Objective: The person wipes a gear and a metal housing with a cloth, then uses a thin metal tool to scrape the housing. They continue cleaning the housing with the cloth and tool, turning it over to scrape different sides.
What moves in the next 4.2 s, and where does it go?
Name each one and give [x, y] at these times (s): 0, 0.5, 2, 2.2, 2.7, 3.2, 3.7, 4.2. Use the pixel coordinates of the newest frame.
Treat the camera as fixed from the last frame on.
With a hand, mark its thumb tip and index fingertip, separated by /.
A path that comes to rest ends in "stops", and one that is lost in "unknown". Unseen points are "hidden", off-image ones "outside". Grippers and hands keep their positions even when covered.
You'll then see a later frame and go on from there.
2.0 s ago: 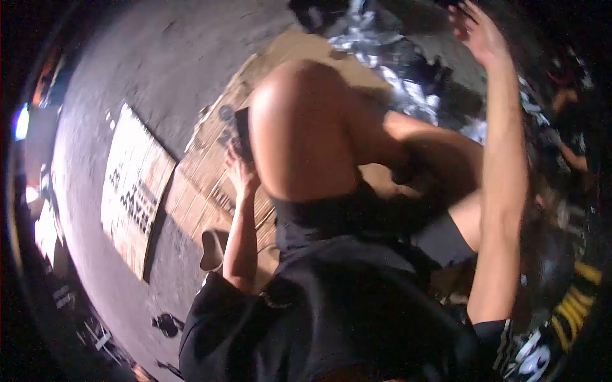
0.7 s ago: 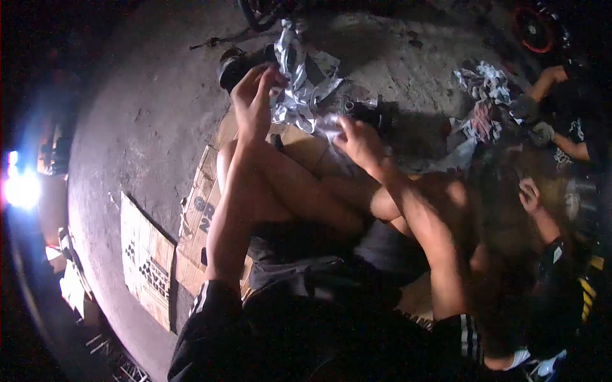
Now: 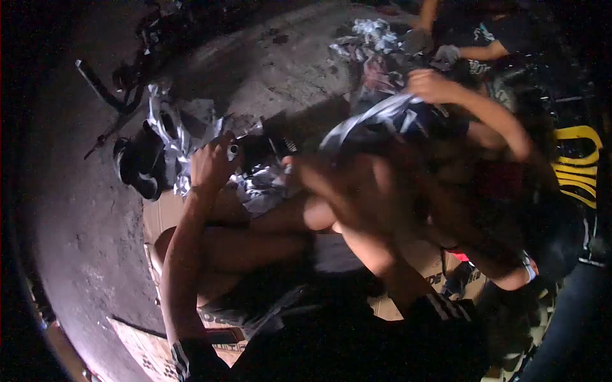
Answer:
dark metal housing with gear: [262, 148] [256, 149] [244, 120] [245, 121] [257, 123] [264, 123] [261, 124] [239, 145]
thin metal wire brush: hidden hidden hidden hidden hidden [303, 117] [294, 126] [270, 110]
left hand: [240, 149]/[232, 140] [236, 154]/[225, 155] [215, 141]/[220, 149] [213, 129]/[212, 134] [232, 125]/[227, 129] [233, 134]/[227, 128] [238, 129]/[224, 135] [193, 158]/[187, 162]
right hand: [293, 161]/[289, 160] [343, 75]/[345, 76] [462, 71]/[466, 70] [365, 74]/[370, 73] [331, 101]/[340, 100] [310, 125]/[306, 124] [292, 137]/[298, 131] [277, 136]/[282, 125]

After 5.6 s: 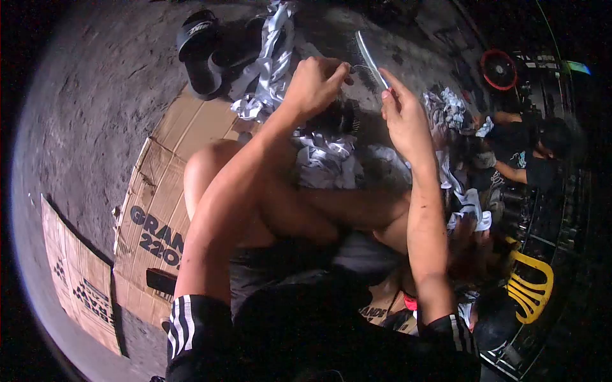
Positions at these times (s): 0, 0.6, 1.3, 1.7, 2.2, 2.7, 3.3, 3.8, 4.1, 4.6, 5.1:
dark metal housing with gear: [335, 117] [335, 117] [335, 117] [336, 113] [336, 111] [326, 92] [322, 91] [305, 89] [305, 89] [305, 89] [326, 94]
thin metal wire brush: [372, 63] [370, 68] [339, 81] [337, 77] [346, 73] [329, 72] [328, 67] [328, 62] [334, 62] [337, 71] [341, 81]
left hand: [351, 72]/[346, 71] [355, 80]/[347, 77] [295, 94]/[286, 80] [313, 98]/[309, 93] [309, 94]/[308, 95] [303, 69]/[302, 70] [295, 63]/[292, 62] [254, 19]/[244, 28] [255, 21]/[251, 10] [270, 31]/[269, 29] [305, 70]/[305, 63]
right hand: [387, 94]/[385, 73] [382, 97]/[387, 80] [368, 97]/[363, 86] [367, 92]/[364, 83] [366, 82]/[361, 75] [346, 85]/[347, 81] [338, 64]/[340, 62] [338, 56]/[343, 54] [346, 56]/[343, 56] [335, 59]/[344, 61] [355, 113]/[348, 89]

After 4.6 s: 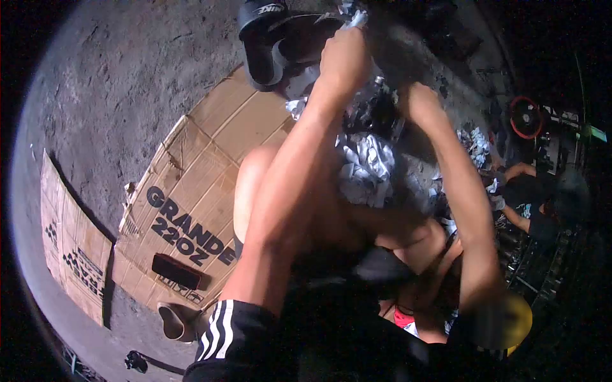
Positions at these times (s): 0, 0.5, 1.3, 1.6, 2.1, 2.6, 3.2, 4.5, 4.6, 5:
dark metal housing with gear: [373, 110] [390, 122] [386, 115] [386, 117] [389, 154] [387, 148] [388, 147] [371, 141] stops
thin metal wire brush: [409, 105] [411, 116] [420, 156] [447, 161] [431, 175] [422, 130] [424, 146] [406, 121] [407, 128] [395, 119]
left hand: [362, 44]/[358, 41] [378, 93]/[377, 85] [385, 85]/[378, 73] [391, 88]/[385, 71] [387, 153]/[395, 139] [392, 134]/[387, 128] [388, 138]/[386, 132] [386, 136]/[384, 132] [383, 135]/[382, 130] [388, 137]/[388, 133]
right hand: [405, 89]/[411, 92] [415, 150]/[417, 127] [425, 183]/[427, 172] [441, 190]/[446, 178] [424, 199]/[431, 187] [420, 163]/[425, 153] [426, 173]/[427, 161] [417, 138]/[406, 136] [421, 145]/[408, 143] [398, 146]/[393, 141]

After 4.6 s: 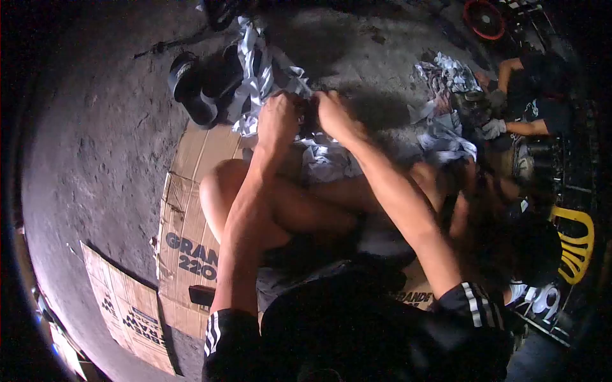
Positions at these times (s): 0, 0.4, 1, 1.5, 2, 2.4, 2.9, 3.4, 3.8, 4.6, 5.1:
dark metal housing with gear: [309, 119] [309, 120] [315, 113] [315, 113] [315, 113] [315, 113] [315, 113] [320, 110] [318, 107] [317, 89] [310, 88]
thin metal wire brush: [308, 91] [308, 89] [336, 96] [343, 82] [350, 68] [356, 58] [355, 86] [377, 128] [359, 133] [320, 88] [303, 69]
long bundle of white cloth strips: [256, 76] [256, 76] [256, 76] [256, 76] [256, 76] [256, 76] [261, 96] [260, 97] [250, 115] [244, 129] [244, 129]
left hand: [299, 109]/[297, 105] [300, 107]/[300, 104] [269, 120]/[262, 110] [118, 242]/[114, 242] unknown
right hand: [326, 96]/[324, 102] [324, 109]/[323, 108] [348, 111]/[345, 97] [398, 49]/[397, 34] unknown

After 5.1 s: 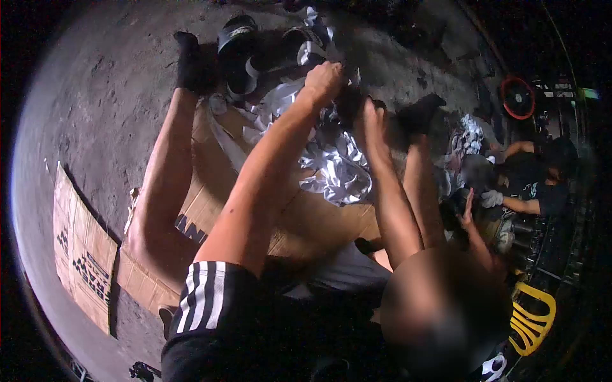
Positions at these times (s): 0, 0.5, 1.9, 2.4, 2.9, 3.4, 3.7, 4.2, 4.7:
dark metal housing with gear: [352, 103] [350, 131] [338, 161] [341, 167] [346, 153] [357, 140] [357, 138] [363, 127] [362, 113]
thin metal wire brush: [361, 84] [357, 108] [348, 138] [360, 153] [356, 128] [355, 120] [354, 116] [353, 109] [362, 88]
crumpled white rag: [338, 170] [338, 170] [327, 192] [322, 190] [316, 191] stops
left hand: [343, 80]/[338, 77] [341, 113]/[339, 113] [333, 202]/[329, 194] [329, 203]/[323, 200] [339, 181]/[330, 174] [347, 148]/[339, 139] [347, 147]/[338, 140] [347, 109]/[339, 106] [349, 84]/[336, 84]
right hand: [361, 117]/[362, 106] [374, 120]/[372, 120] [368, 144]/[367, 140] [374, 157]/[371, 153] [370, 133]/[369, 129] [356, 103]/[357, 97] [358, 99]/[357, 96] [366, 122]/[365, 110] [371, 128]/[376, 120]

